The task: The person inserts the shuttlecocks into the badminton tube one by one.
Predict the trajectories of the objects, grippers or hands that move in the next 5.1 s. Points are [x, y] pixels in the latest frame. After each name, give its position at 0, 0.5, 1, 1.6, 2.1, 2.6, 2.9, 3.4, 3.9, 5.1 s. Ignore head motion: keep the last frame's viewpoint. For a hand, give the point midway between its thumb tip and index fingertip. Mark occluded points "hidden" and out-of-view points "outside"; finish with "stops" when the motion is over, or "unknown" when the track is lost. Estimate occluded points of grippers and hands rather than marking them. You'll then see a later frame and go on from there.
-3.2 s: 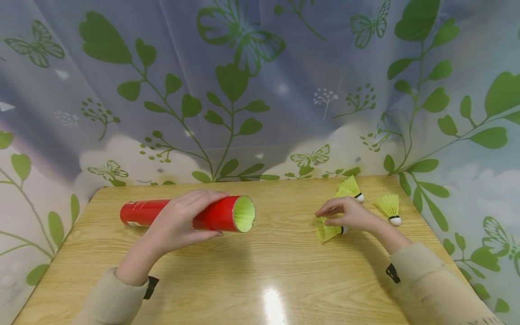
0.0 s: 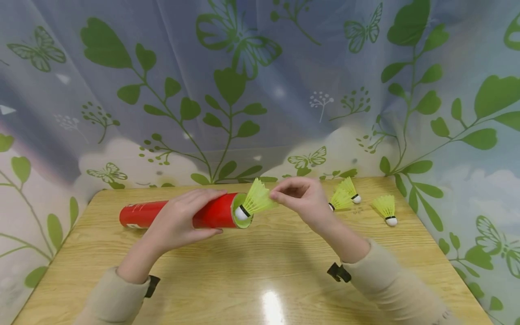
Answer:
yellow shuttlecock: [254, 200] [244, 207] [242, 209] [240, 210] [241, 211] hidden hidden hidden hidden hidden
right hand: [269, 195] [256, 210] [251, 212] [242, 216] [248, 219] [282, 201] [305, 192] [334, 188] [347, 191] [346, 199]

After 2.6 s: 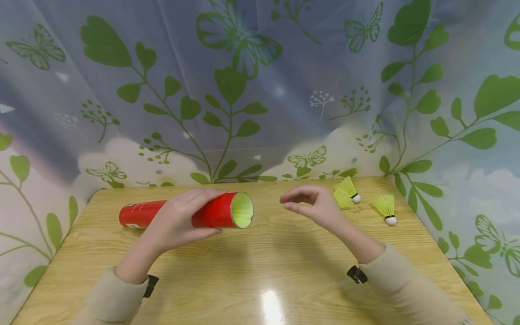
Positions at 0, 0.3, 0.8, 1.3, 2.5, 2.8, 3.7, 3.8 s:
yellow shuttlecock: [343, 200] [343, 200] [343, 200] [343, 200] [337, 201] [336, 201] [318, 191] [315, 191]
right hand: [282, 201] [305, 192] [334, 187] [347, 190] [345, 198] [344, 198] [326, 189] [324, 189]

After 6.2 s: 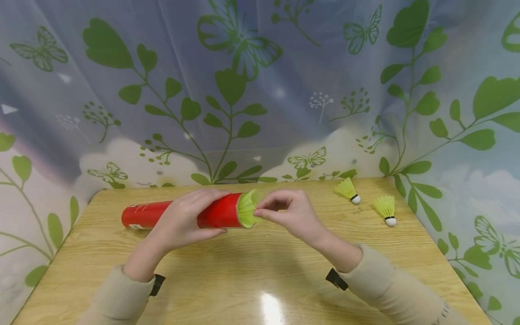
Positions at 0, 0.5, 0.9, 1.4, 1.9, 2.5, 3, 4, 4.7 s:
right hand: [257, 210] [253, 212] [251, 213] [246, 215] [246, 217] [277, 202] [312, 187] [365, 182] [379, 190]

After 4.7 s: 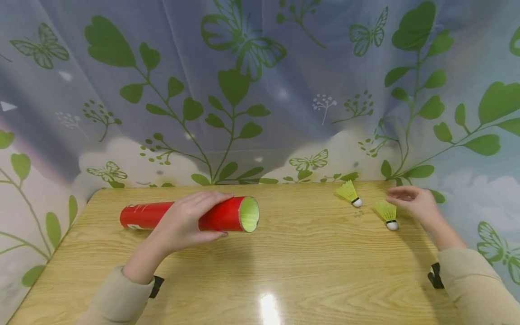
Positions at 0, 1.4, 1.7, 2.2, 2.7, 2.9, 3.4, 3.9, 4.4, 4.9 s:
yellow shuttlecock: [388, 214] [389, 222] [385, 215] [374, 198] [356, 191] [348, 192] [323, 192] [296, 195] [271, 204] [255, 209]
right hand: [380, 193] [384, 206] [384, 202] [377, 192] [361, 188] [354, 188] [331, 189] [308, 194] [287, 200] [266, 208]

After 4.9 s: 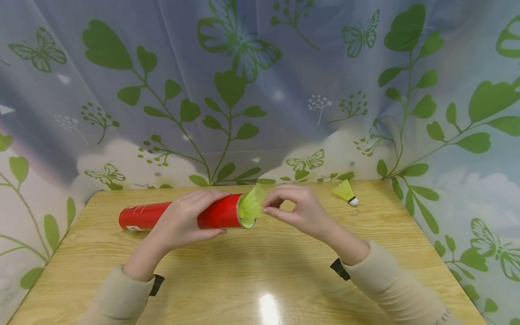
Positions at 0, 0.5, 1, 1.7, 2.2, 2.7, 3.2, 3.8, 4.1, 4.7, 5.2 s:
right hand: [263, 207] [257, 209] [252, 212] [245, 219] [255, 216] [292, 193] [319, 179] [337, 177] [338, 179] [339, 181] [343, 186]

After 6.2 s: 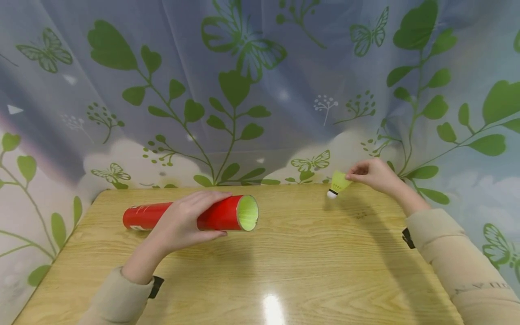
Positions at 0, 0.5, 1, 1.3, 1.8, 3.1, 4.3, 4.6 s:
yellow shuttlecock: [338, 184] [326, 181] [319, 185] [308, 187] [289, 192] [250, 209] [245, 211] [243, 212]
right hand: [343, 177] [333, 175] [324, 177] [315, 179] [300, 184] [261, 208] [251, 215] [249, 217]

